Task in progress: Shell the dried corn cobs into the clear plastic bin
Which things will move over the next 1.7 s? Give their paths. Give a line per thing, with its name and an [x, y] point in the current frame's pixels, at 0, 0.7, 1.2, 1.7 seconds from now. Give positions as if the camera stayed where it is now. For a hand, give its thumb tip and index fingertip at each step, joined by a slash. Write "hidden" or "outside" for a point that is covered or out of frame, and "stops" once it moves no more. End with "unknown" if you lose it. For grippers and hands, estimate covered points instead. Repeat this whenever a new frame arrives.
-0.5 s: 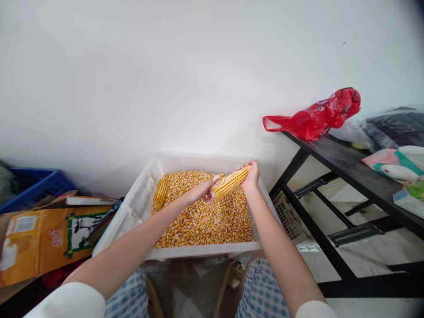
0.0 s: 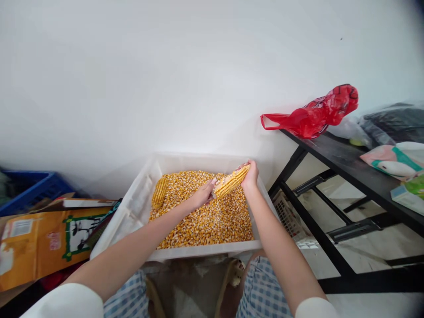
partly shelled yellow corn cob: [231, 182] [227, 184] [210, 169] [205, 195]
left hand: [216, 183]/[219, 189] [216, 177]/[221, 186] [190, 162]/[197, 164] [200, 165]/[207, 171]
right hand: [250, 162]/[248, 166] [245, 162]/[243, 167] [230, 165]/[225, 166] [206, 170]/[203, 173]

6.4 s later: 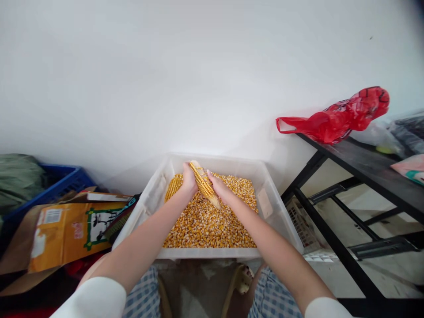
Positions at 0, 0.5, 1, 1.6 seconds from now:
left hand: [188, 162]/[198, 165] [187, 162]/[196, 165] [181, 161]/[191, 164] [178, 160]/[192, 164]

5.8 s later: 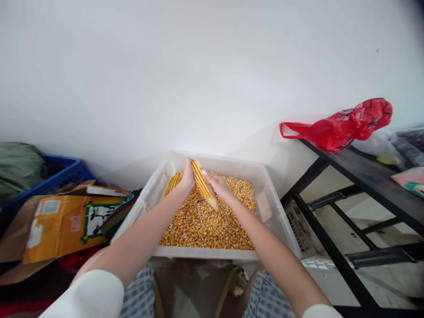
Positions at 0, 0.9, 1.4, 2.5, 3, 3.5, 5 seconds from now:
partly shelled yellow corn cob: [203, 184] [204, 187] [205, 189] [209, 191] [212, 191] stops
left hand: [193, 159]/[198, 165] [196, 162]/[199, 167] [198, 164]/[200, 169] [202, 163]/[206, 169] [205, 163]/[209, 169] stops
right hand: [208, 176]/[204, 185] [204, 177]/[201, 186] [205, 178]/[203, 190] [207, 175]/[205, 171] [218, 170]/[210, 178] [211, 174]/[205, 177] [211, 171]/[207, 175]

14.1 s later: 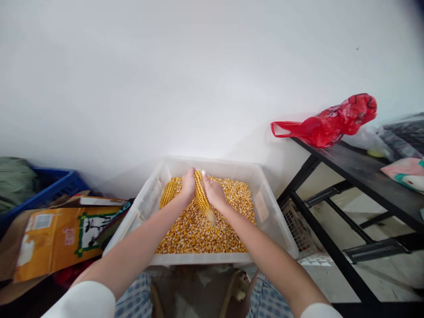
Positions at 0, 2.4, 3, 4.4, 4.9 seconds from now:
partly shelled yellow corn cob: [203, 194] [186, 183] [190, 180] [197, 184] [196, 189]
right hand: [205, 177]/[203, 191] [194, 188]/[192, 195] [197, 182]/[191, 190] [203, 179]/[197, 191] [200, 182]/[198, 195]

